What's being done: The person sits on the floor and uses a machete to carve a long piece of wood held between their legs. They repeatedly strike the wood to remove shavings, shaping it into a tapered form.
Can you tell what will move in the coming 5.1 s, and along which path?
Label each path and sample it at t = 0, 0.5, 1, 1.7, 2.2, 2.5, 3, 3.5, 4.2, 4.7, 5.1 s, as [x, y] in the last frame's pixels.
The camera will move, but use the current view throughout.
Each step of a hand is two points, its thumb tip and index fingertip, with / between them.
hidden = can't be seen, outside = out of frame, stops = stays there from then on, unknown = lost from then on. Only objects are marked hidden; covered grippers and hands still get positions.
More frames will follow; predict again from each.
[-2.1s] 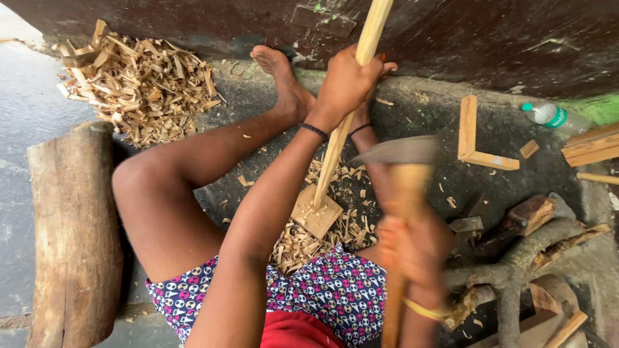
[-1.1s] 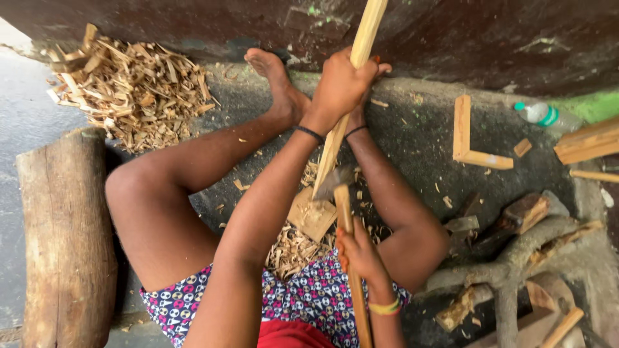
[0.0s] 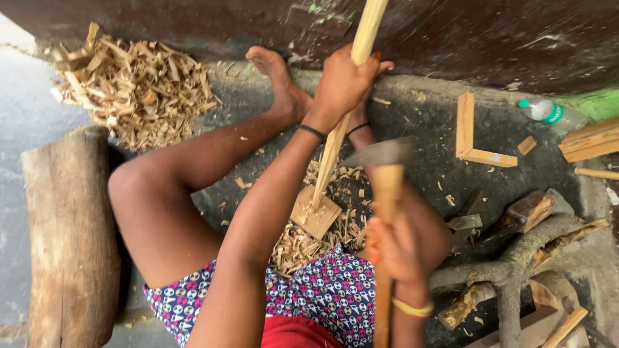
long pale tapered wooden stick: [347, 104] [343, 109] [346, 109] [347, 98] [343, 102] [337, 103] [333, 117] [331, 118] [343, 101] [338, 110] [333, 97]
wooden-handled metal adze: [385, 222] [347, 243] [449, 235] [410, 237] [341, 253] [391, 230] [333, 263] [381, 251] [333, 265] [331, 271] [325, 262]
left hand: [374, 58]/[366, 62] [371, 59]/[367, 60] [377, 60]/[370, 61] [371, 59]/[370, 60] [368, 61]/[363, 64] [361, 62]/[357, 66] [359, 58]/[353, 66] [359, 57]/[356, 61] [370, 71]/[371, 66] [364, 87]/[364, 89] [350, 83]/[354, 86]
right hand: [375, 222]/[373, 209] [339, 232]/[339, 226] [423, 254]/[422, 227] [398, 240]/[397, 223] [333, 245]/[331, 239] [382, 235]/[380, 218] [323, 250]/[323, 243] [370, 252]/[369, 238] [323, 256]/[322, 251] [320, 260]/[319, 253] [315, 257]/[315, 246]

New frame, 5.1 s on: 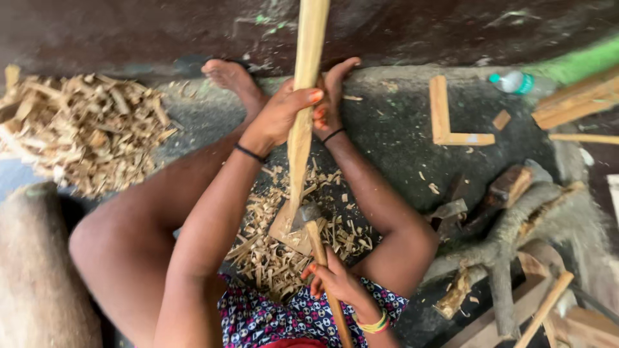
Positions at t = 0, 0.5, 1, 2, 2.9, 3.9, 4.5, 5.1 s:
long pale tapered wooden stick: [304, 108] [314, 108] [311, 117] [321, 115] [327, 113] [332, 107] stops
wooden-handled metal adze: [323, 269] [334, 265] [332, 265] [405, 230] [468, 212] [478, 218] [491, 202] [393, 221]
left hand: [320, 92]/[325, 92] [339, 92]/[346, 69] [326, 87]/[318, 81] [353, 95]/[353, 68] [348, 99]/[349, 62] [347, 99]/[353, 66] [350, 95]/[350, 65] [347, 94]/[347, 66]
right hand: [313, 265]/[311, 254] [324, 259]/[319, 252] [319, 261]/[313, 253] [408, 239]/[384, 221] [467, 233]/[437, 207] [481, 236]/[444, 212] [489, 222]/[455, 198] [396, 204]/[383, 201]

